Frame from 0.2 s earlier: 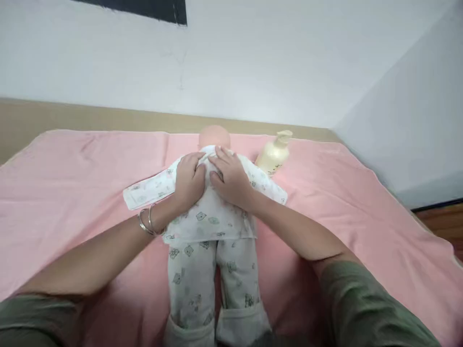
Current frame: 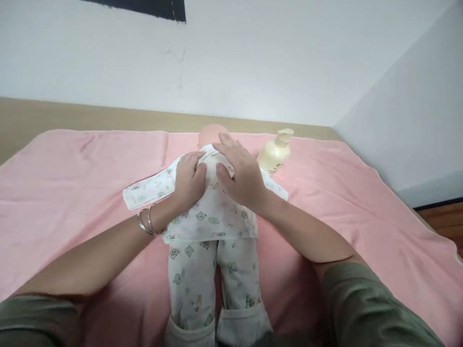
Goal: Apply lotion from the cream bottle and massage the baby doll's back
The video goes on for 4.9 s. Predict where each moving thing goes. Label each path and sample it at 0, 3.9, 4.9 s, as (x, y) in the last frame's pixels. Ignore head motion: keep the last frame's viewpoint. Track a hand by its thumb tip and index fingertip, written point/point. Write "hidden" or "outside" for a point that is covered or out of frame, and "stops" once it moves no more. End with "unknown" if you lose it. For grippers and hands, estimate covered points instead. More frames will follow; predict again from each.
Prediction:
cream lotion pump bottle: (274, 155) (274, 155) (271, 165)
left hand: (202, 163)/(208, 156) (255, 136)/(262, 129) (206, 123)/(225, 121)

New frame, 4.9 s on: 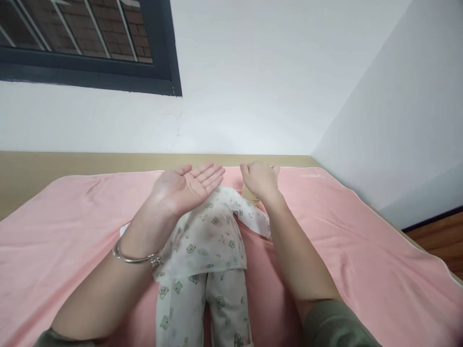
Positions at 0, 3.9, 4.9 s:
cream lotion pump bottle: (252, 195) (224, 189) (224, 189)
left hand: (192, 168)/(209, 164) (168, 220)/(226, 227) (183, 183)/(223, 185)

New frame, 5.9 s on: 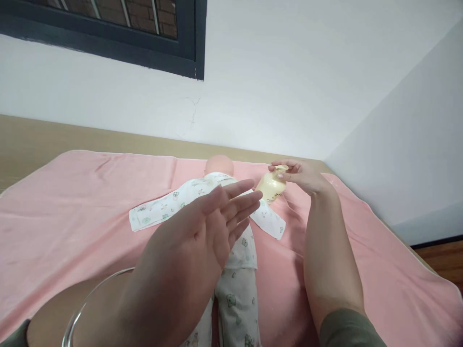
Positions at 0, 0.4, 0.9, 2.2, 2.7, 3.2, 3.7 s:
cream lotion pump bottle: (272, 185) (272, 185) (270, 184) (271, 185) (284, 192) (270, 190) (261, 191)
left hand: (222, 183)/(250, 176) (229, 187)/(255, 181) (232, 189)/(257, 185) (235, 186)/(259, 191) (256, 157)/(277, 159) (244, 157)/(260, 158) (198, 154)/(229, 153)
right hand: (276, 173)/(271, 165) (278, 171)/(275, 168) (275, 178)/(269, 168) (276, 172)/(271, 168) (272, 156)/(274, 143) (259, 155)/(261, 171) (259, 151)/(260, 169)

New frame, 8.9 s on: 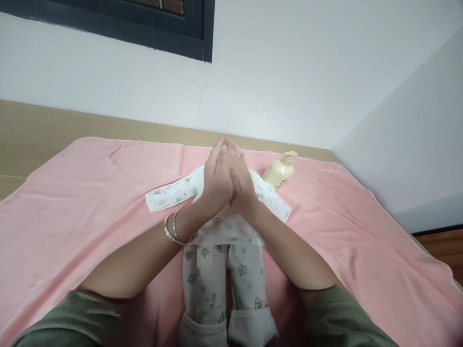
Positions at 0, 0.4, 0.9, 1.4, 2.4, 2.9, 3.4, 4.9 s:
left hand: (223, 145)/(225, 134) (220, 161)/(221, 151) (219, 174)/(224, 167) (216, 173)/(220, 166) (214, 173)/(218, 165) (214, 174)/(218, 166) (214, 174)/(218, 166) (222, 174)/(215, 173)

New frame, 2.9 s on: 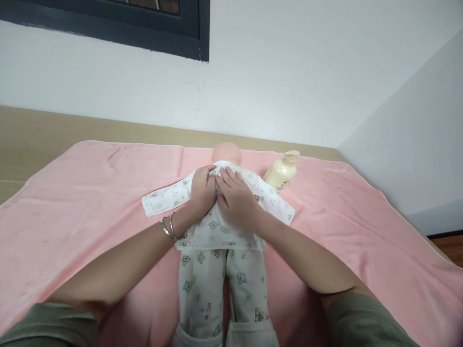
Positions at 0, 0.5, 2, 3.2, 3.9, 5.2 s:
left hand: (211, 175)/(216, 167) (212, 175)/(216, 167) (220, 175)/(214, 175) (221, 175)/(222, 170) (219, 180)/(223, 177) (221, 180)/(221, 187)
right hand: (219, 191)/(215, 175) (219, 200)/(220, 179) (228, 179)/(236, 177) (228, 180)/(233, 172) (227, 183)/(227, 176) (231, 179)/(233, 180)

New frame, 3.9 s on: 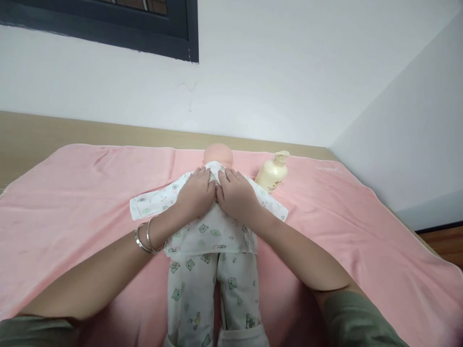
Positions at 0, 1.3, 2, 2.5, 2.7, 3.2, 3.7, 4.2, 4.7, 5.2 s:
left hand: (210, 181)/(214, 178) (212, 181)/(212, 189) (212, 172)/(210, 184) (212, 173)/(210, 183) (209, 178)/(209, 182) (210, 187)/(213, 189) (210, 190)/(213, 179) (213, 189)/(213, 185) (212, 187)/(211, 177) (212, 184)/(211, 177)
right hand: (218, 185)/(218, 177) (223, 181)/(225, 181) (218, 173)/(226, 179) (222, 170)/(228, 180) (224, 173)/(228, 181) (223, 183)/(226, 180) (222, 181)/(228, 171) (223, 185)/(225, 184) (222, 190)/(223, 184) (222, 182)/(227, 180)

